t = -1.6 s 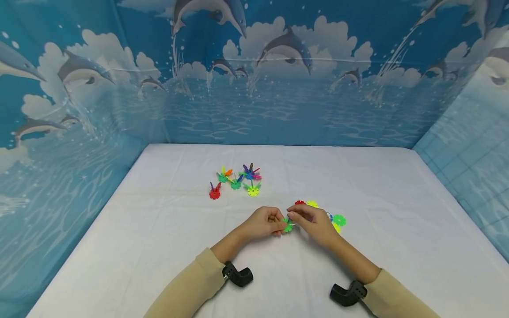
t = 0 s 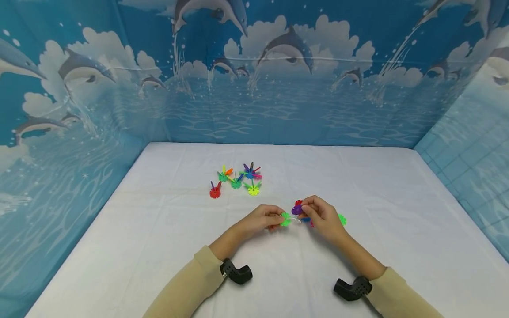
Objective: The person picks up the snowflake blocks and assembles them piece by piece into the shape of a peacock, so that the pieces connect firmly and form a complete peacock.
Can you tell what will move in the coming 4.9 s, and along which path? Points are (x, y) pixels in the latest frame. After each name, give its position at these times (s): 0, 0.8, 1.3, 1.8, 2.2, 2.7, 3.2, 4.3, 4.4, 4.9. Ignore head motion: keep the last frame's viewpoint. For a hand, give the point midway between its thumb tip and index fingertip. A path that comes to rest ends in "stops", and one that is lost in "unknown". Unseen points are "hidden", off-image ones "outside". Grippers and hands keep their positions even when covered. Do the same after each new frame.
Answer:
green snowflake block: (285, 219) (284, 224) (284, 221) (284, 220) (284, 222) (284, 223) (285, 224) (235, 198) (234, 198) (231, 196)
purple snowflake block: (297, 209) (291, 218) (291, 214) (294, 212) (292, 218) (292, 216) (291, 218) (235, 191) (233, 191) (230, 188)
white snowflake block: (293, 220) (292, 228) (294, 223) (294, 222) (293, 226) (293, 227) (294, 228) (242, 196) (239, 195) (238, 193)
left hand: (293, 219) (291, 222) (292, 221) (292, 220) (292, 221) (292, 221) (292, 223) (240, 196) stops
right hand: (310, 207) (300, 219) (300, 213) (304, 212) (300, 220) (299, 219) (297, 220) (307, 209) (307, 209) (327, 194)

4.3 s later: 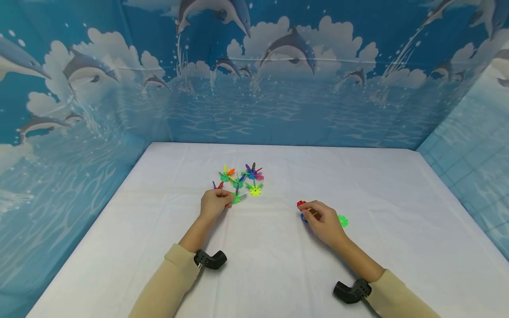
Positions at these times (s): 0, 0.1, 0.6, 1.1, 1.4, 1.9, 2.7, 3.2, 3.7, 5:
red snowflake block: (301, 204) (301, 204) (301, 204) (301, 204) (301, 204) (302, 206) (282, 213) (279, 220) (280, 226) (280, 222)
yellow snowflake block: hidden hidden (314, 212) (314, 212) (314, 212) (314, 211) (295, 211) (290, 219) (286, 225) (287, 214)
left hand: (242, 196) (240, 197) (241, 198) (294, 205) (311, 203) (311, 207) (291, 215) (287, 222) stops
right hand: (309, 210) (309, 210) (329, 196) (327, 203) (323, 205) (324, 207) (302, 216) (298, 223) (295, 228) (324, 210)

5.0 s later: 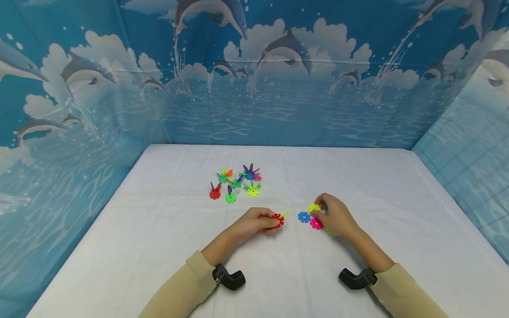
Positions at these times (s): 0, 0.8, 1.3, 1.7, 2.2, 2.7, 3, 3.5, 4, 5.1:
red snowflake block: (278, 221) (276, 216) (277, 218) (278, 220) (277, 224) (278, 221) (278, 220) (278, 217) (276, 209) (281, 211)
yellow snowflake block: (285, 214) (281, 208) (279, 208) (278, 209) (277, 214) (277, 211) (277, 210) (279, 207) (267, 204) (271, 213)
yellow snowflake block: (314, 208) (298, 212) (289, 218) (288, 218) (284, 223) (288, 220) (288, 219) (288, 219) (281, 202) (281, 203)
light blue snowflake block: (304, 216) (304, 216) (304, 216) (304, 216) (304, 216) (304, 216) (304, 216) (304, 217) (292, 217) (290, 218)
left hand: (286, 223) (284, 216) (284, 218) (284, 222) (284, 225) (286, 223) (286, 221) (284, 218) (281, 213) (291, 218)
right hand: (321, 210) (304, 215) (296, 221) (294, 223) (293, 225) (297, 222) (317, 214) (313, 218) (299, 222) (295, 224)

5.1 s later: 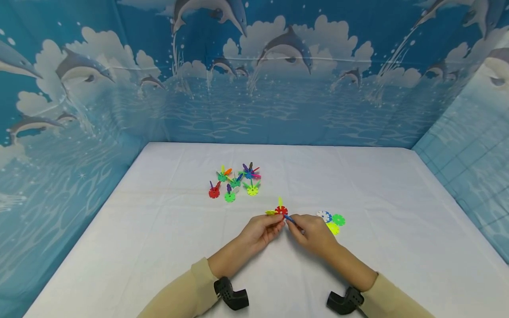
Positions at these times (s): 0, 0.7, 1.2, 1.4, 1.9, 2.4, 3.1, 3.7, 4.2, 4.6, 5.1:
red snowflake block: (281, 211) (280, 211) (275, 205) (277, 206) (275, 205) (275, 204) (286, 219) (283, 225) (284, 225) (282, 226) (284, 229)
yellow snowflake block: (281, 202) (278, 203) (276, 196) (279, 197) (276, 196) (277, 195) (287, 226) (285, 233) stops
pink snowflake block: (314, 226) (314, 226) (314, 226) (314, 226) (316, 220) (314, 215) (304, 217) (300, 219) (295, 219) (294, 220) (292, 222)
left hand: (290, 218) (290, 217) (284, 212) (284, 212) (283, 209) (284, 209) (293, 221) (291, 216) (291, 218) (291, 220) (292, 223)
right hand: (295, 224) (292, 222) (315, 212) (317, 215) (321, 223) (318, 218) (301, 217) (299, 212) (301, 215) (300, 217) (299, 218)

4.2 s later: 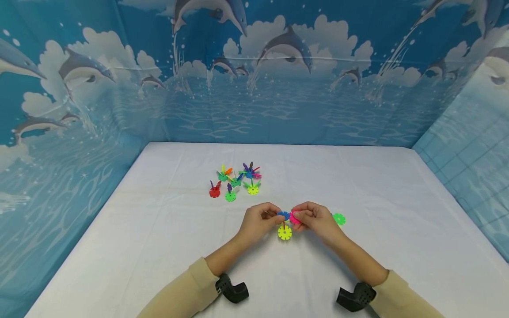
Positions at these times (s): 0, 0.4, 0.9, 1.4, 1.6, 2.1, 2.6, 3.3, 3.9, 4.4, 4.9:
red snowflake block: (284, 224) (282, 226) (284, 229) (270, 220) (245, 212) (216, 211) stops
yellow snowflake block: (285, 232) (282, 232) (284, 234) (271, 230) (246, 221) (221, 219) stops
light blue snowflake block: (284, 216) (283, 217) (284, 219) (272, 209) (248, 200) hidden hidden (218, 201) stops
pink snowflake block: (295, 218) (294, 219) (292, 222) (279, 212) (254, 204) (224, 205) stops
white snowflake block: hidden (318, 207) (318, 207) (318, 207) (318, 207) (318, 207) (318, 207) (316, 208) (300, 204) (282, 212) (283, 216)
blue snowflake block: (327, 215) (327, 215) (327, 215) (327, 215) (327, 215) (327, 215) (327, 215) (326, 214) (324, 206) (293, 213) (292, 216)
left hand: (291, 217) (291, 220) (292, 223) (278, 211) (255, 202) (227, 204) (262, 204) (330, 209) (311, 208) (290, 214) (291, 217)
right hand: (301, 214) (300, 216) (299, 218) (302, 212) (307, 210) (314, 204) (334, 203) (333, 216) (328, 211) (301, 220) (299, 221)

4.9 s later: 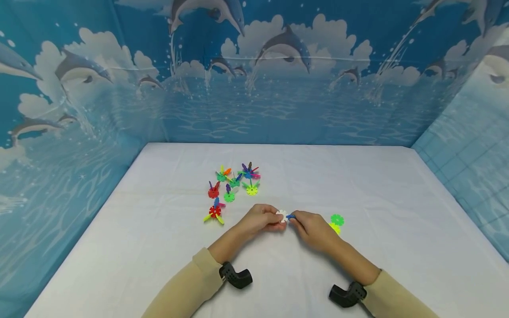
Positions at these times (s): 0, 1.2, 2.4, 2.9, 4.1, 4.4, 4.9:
blue snowflake block: (291, 216) (294, 217) (286, 206) (284, 206) (278, 208) (278, 207) (274, 204)
green snowflake block: (337, 220) hidden (296, 213) (291, 216) (291, 207) (292, 206) (286, 200)
yellow snowflake block: (335, 228) (335, 228) (335, 228) (335, 228) (335, 228) (334, 227) (303, 214)
right hand: (298, 222) (327, 212) (303, 219) (301, 223) (331, 222) (338, 230) (307, 221)

